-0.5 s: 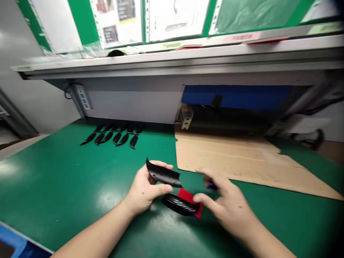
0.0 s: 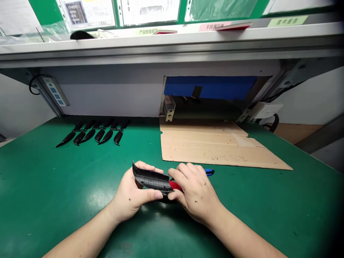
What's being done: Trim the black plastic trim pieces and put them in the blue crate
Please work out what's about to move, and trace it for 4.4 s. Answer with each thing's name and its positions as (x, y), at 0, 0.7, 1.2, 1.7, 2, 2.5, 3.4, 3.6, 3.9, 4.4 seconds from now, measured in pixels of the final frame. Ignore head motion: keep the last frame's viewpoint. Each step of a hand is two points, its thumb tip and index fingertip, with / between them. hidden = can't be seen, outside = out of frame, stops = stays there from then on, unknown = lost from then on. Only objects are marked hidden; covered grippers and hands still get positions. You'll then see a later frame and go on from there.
blue utility knife: (203, 173) (204, 179) (183, 185) (206, 175) (204, 180) (203, 177) (188, 188) (194, 169) (202, 179) (207, 179)
curved black trim piece: (152, 180) (153, 185) (153, 182) (155, 184) (155, 185) (149, 179) (157, 189) (144, 172) (136, 176) (134, 178)
curved black trim piece: (168, 199) (168, 199) (168, 199) (168, 199) (168, 199) (168, 199) (167, 200) (156, 175) (154, 173) (154, 178)
left hand: (163, 194)/(152, 170) (162, 200)/(153, 177) (162, 197)/(152, 172) (165, 199)/(154, 174) (165, 202)/(155, 176) (156, 189)/(150, 165) (175, 205)/(176, 191) (157, 179)/(159, 167) (153, 179)/(152, 162) (152, 185)/(153, 166)
right hand: (171, 197)/(170, 179) (168, 199)/(175, 192) (171, 202)/(175, 184) (172, 202)/(178, 189) (172, 201)/(179, 197) (174, 206)/(170, 189) (177, 181)/(171, 181) (178, 181)/(176, 162) (170, 191)/(165, 176) (170, 189)/(175, 189)

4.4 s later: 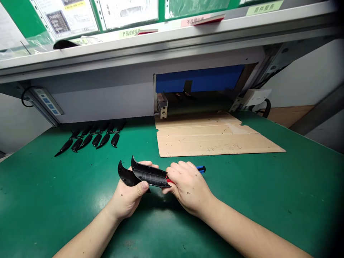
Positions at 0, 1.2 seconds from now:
right hand: (164, 184)/(171, 184) (184, 185)/(181, 189)

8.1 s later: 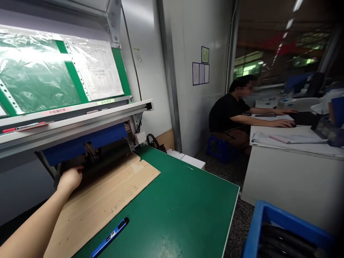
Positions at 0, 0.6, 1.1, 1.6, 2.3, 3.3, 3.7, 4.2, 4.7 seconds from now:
left hand: (86, 167)/(84, 169) (87, 181)/(87, 177) outside outside outside outside outside outside outside

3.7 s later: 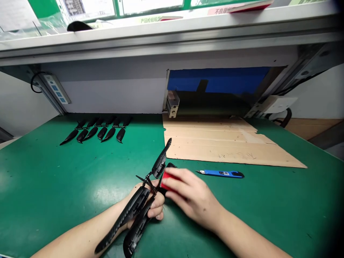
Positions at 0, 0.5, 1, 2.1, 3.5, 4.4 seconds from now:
red sanding pad: (169, 181) (180, 183) (185, 179) (175, 182) stops
black plastic sprue: (148, 184) (146, 184) (149, 190) (137, 190) (166, 197) (151, 164)
curved black trim piece: (161, 160) (161, 159) (167, 165) (163, 171) hidden (162, 145)
curved black trim piece: (166, 176) (166, 174) (170, 179) hidden (192, 178) (172, 208)
long ribbed black trim piece: (123, 219) (125, 223) (135, 231) (120, 235) (141, 209) (131, 195)
long ribbed black trim piece: (138, 229) (137, 230) hidden hidden (160, 232) hidden
left hand: (160, 180)/(155, 201) (158, 178)/(161, 202) (161, 183)/(167, 203) (153, 175)/(164, 168) (158, 178)/(150, 189) (141, 158)/(140, 169)
right hand: (171, 194)/(162, 185) (184, 182)/(181, 173) (181, 176)/(178, 170) (183, 186)/(177, 171) (190, 168)/(191, 166) (173, 228)/(167, 202)

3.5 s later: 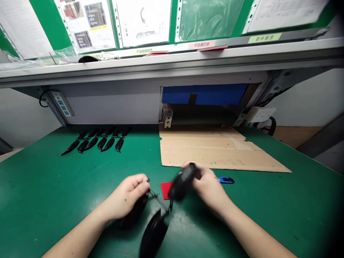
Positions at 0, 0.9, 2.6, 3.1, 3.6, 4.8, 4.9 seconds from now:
blue utility knife: (221, 180) (221, 180) (221, 180) (221, 180) (221, 180) (183, 178) (178, 186)
black plastic sprue: (159, 200) (146, 170) (124, 168) hidden hidden hidden hidden
curved black trim piece: hidden (155, 153) (154, 194) (157, 185) (160, 177) (150, 203) (148, 203)
curved black trim piece: (182, 183) (165, 212) hidden hidden hidden (160, 206) (157, 208)
long ribbed black trim piece: (135, 211) (127, 200) hidden hidden hidden hidden hidden
long ribbed black trim piece: (154, 234) hidden hidden (169, 205) stops
left hand: (151, 182)/(144, 193) (136, 164)/(136, 175) (116, 180)/(147, 164) (68, 145)/(80, 142) (157, 188)/(163, 174) (157, 190)/(158, 210) (157, 191)/(159, 209)
right hand: (181, 173)/(182, 171) (167, 232)/(160, 206) (147, 200)/(142, 183) unknown

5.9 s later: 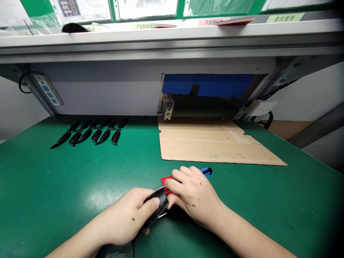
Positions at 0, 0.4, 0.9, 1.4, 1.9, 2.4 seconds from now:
blue utility knife: (203, 173) (201, 175) (204, 171) (209, 173) (207, 176) (195, 172)
curved black trim piece: (152, 209) (155, 211) (150, 190) (152, 190) (156, 195) (153, 191)
curved black trim piece: (161, 213) (160, 204) (160, 194) (161, 194) (164, 197) (162, 193)
left hand: (162, 196)/(160, 214) (163, 200)/(162, 216) (154, 181)/(158, 183) (157, 181)/(161, 190) (160, 187)/(163, 199) (158, 184)/(164, 186)
right hand: (163, 198)/(172, 188) (166, 209)/(177, 202) (167, 200)/(168, 181) (164, 189)/(172, 184) (162, 198)/(173, 193) (178, 167)/(183, 172)

